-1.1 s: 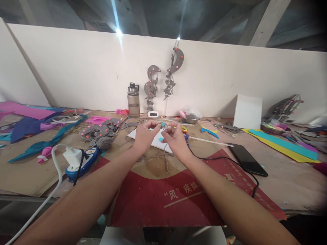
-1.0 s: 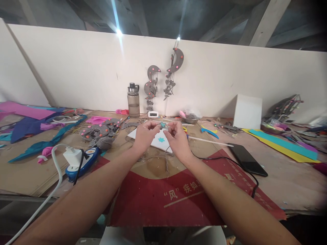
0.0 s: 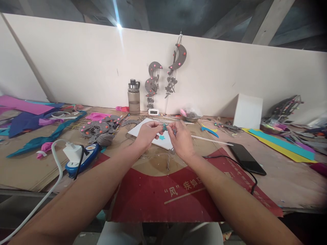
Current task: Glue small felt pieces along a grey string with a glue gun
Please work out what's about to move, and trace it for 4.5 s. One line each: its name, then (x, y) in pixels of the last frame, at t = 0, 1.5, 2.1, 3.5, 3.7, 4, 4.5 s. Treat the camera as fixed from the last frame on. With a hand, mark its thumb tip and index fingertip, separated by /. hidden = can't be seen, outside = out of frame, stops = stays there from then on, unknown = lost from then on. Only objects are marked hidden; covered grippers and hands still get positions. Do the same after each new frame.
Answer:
left hand: (164, 127)/(163, 128) (166, 130)/(166, 131) (165, 131)/(165, 132) (134, 119)/(127, 123) (134, 122)/(128, 124) (144, 122)/(138, 125) (164, 133)/(166, 131)

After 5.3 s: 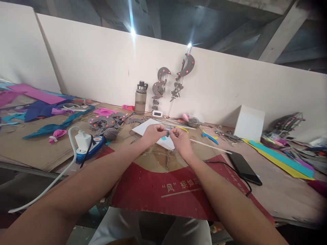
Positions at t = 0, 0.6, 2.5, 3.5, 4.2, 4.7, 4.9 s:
grey string with teal and grey felt piece: (168, 133) (167, 132) (159, 120) stops
blue hot glue gun: hidden hidden (181, 137) hidden (175, 122) stops
left hand: (166, 133)/(167, 134) (166, 133)/(166, 134) (159, 119)/(157, 122) (158, 120)/(156, 123) stops
right hand: (170, 131)/(169, 134) (170, 131)/(169, 134) (183, 144)/(185, 144) unknown

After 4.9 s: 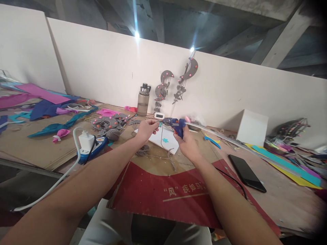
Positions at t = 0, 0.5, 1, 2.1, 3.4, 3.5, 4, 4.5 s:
grey string with teal and grey felt piece: (160, 125) (160, 125) (161, 125) (163, 125) (173, 131) (172, 132) (172, 137) (172, 137)
blue hot glue gun: (178, 125) (178, 125) (178, 125) (180, 140) hidden hidden hidden hidden
left hand: (160, 123)/(158, 125) (160, 123)/(158, 125) (159, 124)/(158, 125) (162, 124)/(161, 125) (173, 133)/(168, 132) (174, 134)/(169, 133) (172, 130)/(171, 137) (172, 134)/(169, 137)
right hand: (176, 134)/(177, 121) (176, 134)/(176, 123) (176, 134)/(176, 124) (185, 137)/(187, 141) (176, 131)/(176, 131) (176, 130)/(176, 132) (174, 134)/(174, 137) (175, 136)/(174, 137)

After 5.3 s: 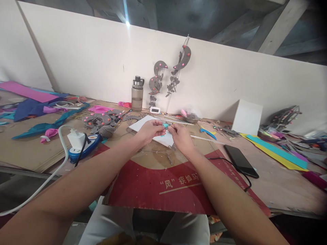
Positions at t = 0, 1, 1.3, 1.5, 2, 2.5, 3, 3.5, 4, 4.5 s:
left hand: (166, 128)/(162, 125) (169, 130)/(165, 126) (170, 131)/(168, 130) (170, 131)/(168, 133) (166, 130)/(166, 133) (164, 128)/(164, 129) (169, 129)/(168, 131) (168, 128)/(163, 130) (169, 131)/(167, 131) (163, 129)/(162, 130)

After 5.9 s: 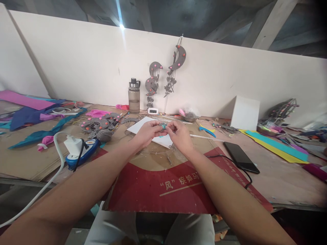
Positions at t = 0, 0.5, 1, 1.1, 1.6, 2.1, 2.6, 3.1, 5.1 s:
grey string with teal and grey felt piece: (164, 127) (165, 127) (164, 125) (164, 126) (164, 127) (167, 128) (166, 128) (163, 127) (156, 112)
left hand: (165, 128)/(163, 127) (165, 126)/(163, 127) (163, 125)/(161, 126) (163, 126)/(161, 126) (164, 126)/(162, 127) (167, 128)/(166, 127) (166, 126)/(165, 128) (163, 125)/(161, 127) (154, 112)/(154, 113)

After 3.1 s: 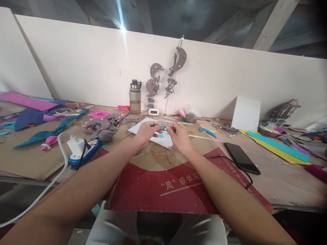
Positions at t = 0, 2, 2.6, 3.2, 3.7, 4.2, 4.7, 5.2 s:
grey string with teal and grey felt piece: (164, 127) (157, 113) (151, 116) stops
blue hot glue gun: hidden hidden (174, 114) (171, 118) stops
left hand: (164, 126)/(162, 128) (155, 113)/(155, 114) (151, 116)/(150, 118) stops

